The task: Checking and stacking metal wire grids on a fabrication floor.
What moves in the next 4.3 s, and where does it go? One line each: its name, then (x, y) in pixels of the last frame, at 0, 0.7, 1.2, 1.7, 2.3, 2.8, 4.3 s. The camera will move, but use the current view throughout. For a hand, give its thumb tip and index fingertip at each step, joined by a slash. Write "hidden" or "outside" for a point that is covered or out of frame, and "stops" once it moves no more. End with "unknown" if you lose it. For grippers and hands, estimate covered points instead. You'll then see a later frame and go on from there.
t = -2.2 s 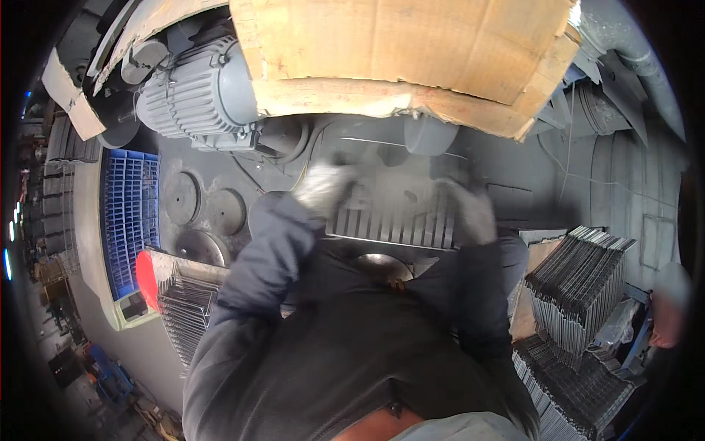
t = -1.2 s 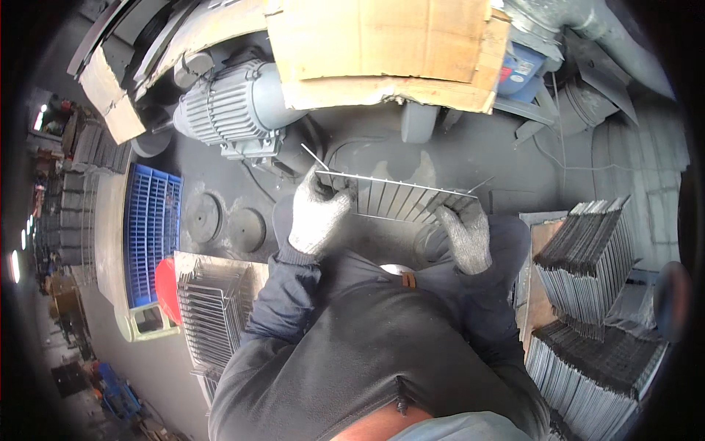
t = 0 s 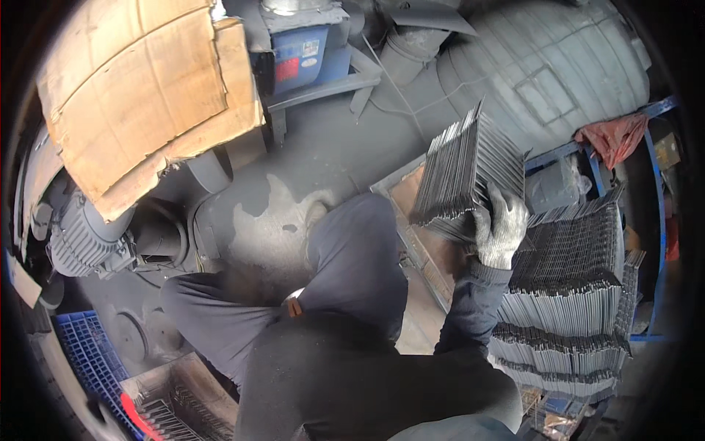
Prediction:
metal wire grid: hidden hidden (190, 322) (263, 221) (272, 213) (268, 212) (218, 258)
left hand: (106, 397)/(92, 392) outside (154, 324)/(147, 309) (230, 224)/(227, 225) (236, 223)/(234, 223) (233, 221)/(232, 221) (197, 279)/(179, 261)
right hand: (473, 204)/(491, 181) (495, 192)/(500, 183) (220, 279)/(214, 259) (291, 186)/(291, 189) (293, 181)/(291, 176) (287, 181)/(284, 175) (243, 258)/(245, 216)

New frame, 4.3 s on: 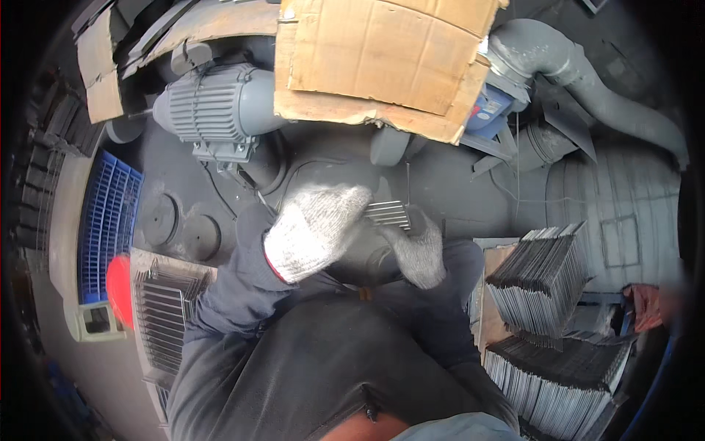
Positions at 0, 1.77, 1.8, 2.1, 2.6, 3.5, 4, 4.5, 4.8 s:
metal wire grid: (374, 214) (389, 204) (400, 205) (352, 205) (357, 205) (351, 223) (386, 230) (389, 208) (390, 202)
left hand: (357, 217)/(362, 193) (360, 196)/(355, 198) (370, 199)/(364, 200) (329, 195)/(325, 195) (334, 191)/(332, 192) (311, 220)/(311, 208) (339, 223)/(336, 210) (356, 202)/(345, 197) (358, 195)/(350, 191)
right hand: (382, 228)/(404, 199) (419, 196)/(418, 195) (430, 197)/(429, 193) (396, 198)/(396, 196) (400, 197)/(397, 194) (395, 212)/(388, 213) (425, 241)/(431, 224) (426, 199)/(427, 193) (423, 190)/(422, 189)

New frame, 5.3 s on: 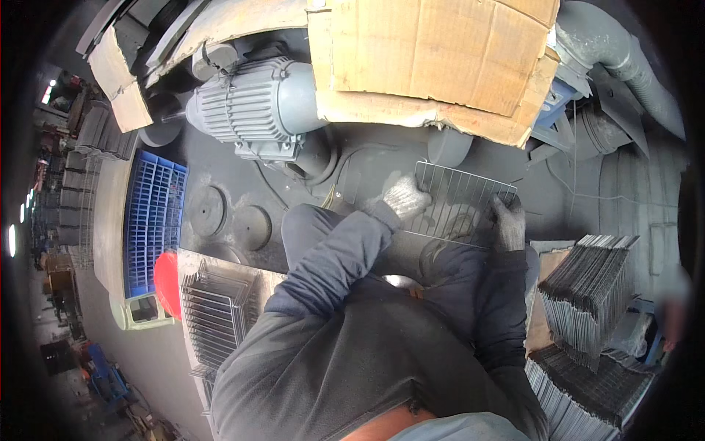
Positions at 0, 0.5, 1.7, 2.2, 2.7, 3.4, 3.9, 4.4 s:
metal wire grid: (460, 206) (427, 225) (623, 305) (624, 305) hidden hidden hidden hidden
metal wire grid: hidden hidden (240, 301) (375, 248) (437, 223) (458, 213) (463, 211) (438, 210)
left hand: (425, 197)/(416, 192) (285, 237)/(280, 205) (184, 248)/(182, 234) (358, 201)/(364, 189) (420, 190)/(406, 159) (422, 192)/(417, 192) (424, 193)/(419, 195) (412, 187)/(411, 192)
right hand: (493, 194)/(491, 190) (490, 216)/(488, 206) (608, 319)/(622, 309) (592, 329)/(609, 326) (470, 217)/(470, 217) (493, 197)/(492, 192) (497, 190)/(498, 185) (487, 193)/(480, 184)

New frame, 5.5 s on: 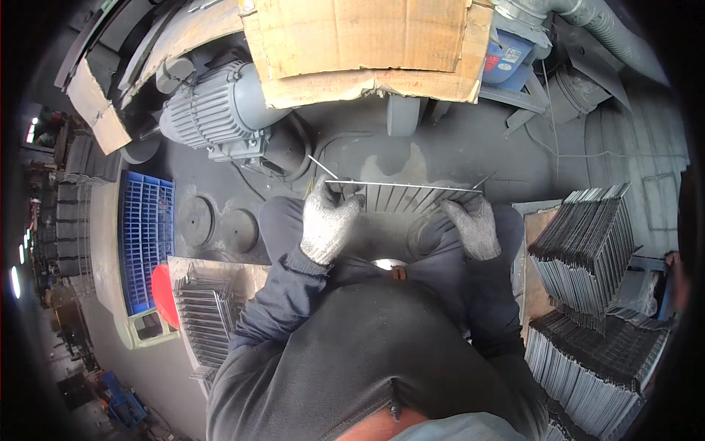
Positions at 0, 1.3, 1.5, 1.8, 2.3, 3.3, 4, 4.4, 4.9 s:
metal wire grid: (403, 197) (428, 170) (424, 173) (412, 177) (401, 184) (388, 184) (336, 193) (394, 198) (336, 163)
left hand: (358, 199)/(352, 185) (370, 184)/(330, 166) (369, 182)/(344, 173) (379, 177)/(375, 175) (371, 169)/(367, 171) (356, 175)/(359, 170) (306, 178)/(301, 178) (358, 197)/(340, 186) (273, 171)/(282, 168)
right hand: (443, 204)/(443, 192) (446, 200)/(449, 186) (454, 201)/(451, 187) (470, 192)/(472, 182) (435, 167)/(437, 166) (441, 170)/(444, 162) (383, 170)/(385, 159) (415, 195)/(483, 163) (406, 204)/(442, 171)

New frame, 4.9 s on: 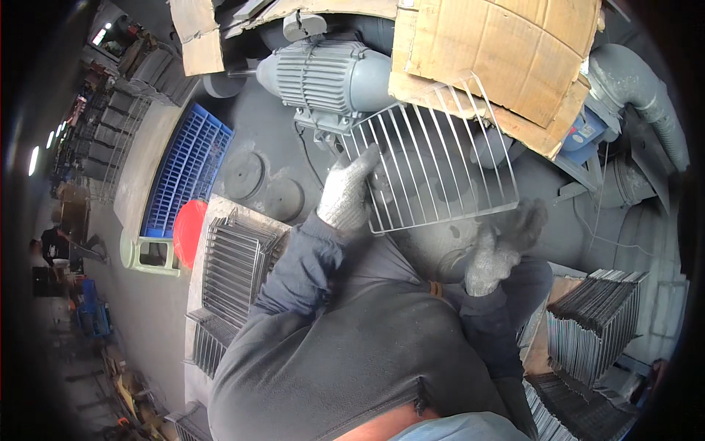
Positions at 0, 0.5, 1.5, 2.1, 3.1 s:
metal wire grid: (432, 165) (417, 137) (449, 195) (474, 210) (603, 227)
left hand: (376, 150)/(381, 151) (405, 184)/(430, 191) (400, 189)/(387, 174) (445, 193)/(435, 183) (217, 235)/(207, 222)
right hand: (472, 223)/(509, 205) (432, 195)/(441, 174) (437, 235)/(439, 217) (511, 206)/(513, 203) (588, 266)/(598, 260)

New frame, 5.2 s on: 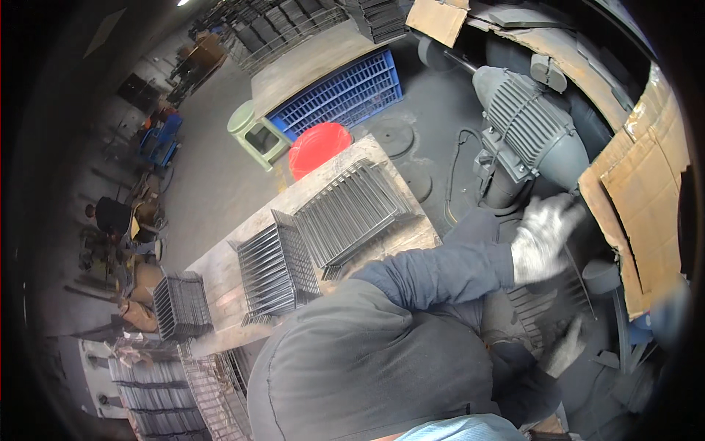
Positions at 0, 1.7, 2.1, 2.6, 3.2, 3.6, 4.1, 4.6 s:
metal wire grid: (548, 292) (565, 317) (563, 320) (554, 312) (558, 316) (572, 353) (568, 309) (567, 312)
left hand: (563, 266)/(579, 220) (562, 283)/(560, 274) (567, 291)/(565, 280) (558, 279)/(557, 276) (564, 279)/(562, 280) (575, 325)/(579, 318) (570, 294)/(588, 262) (565, 282)/(562, 275)
right hand: (575, 315)/(575, 309) (586, 326)/(590, 322) (586, 336)/(592, 333) (584, 335)/(586, 327) (589, 334)/(590, 329) (575, 395)/(584, 392) (565, 340)/(579, 335) (575, 362)/(582, 361)

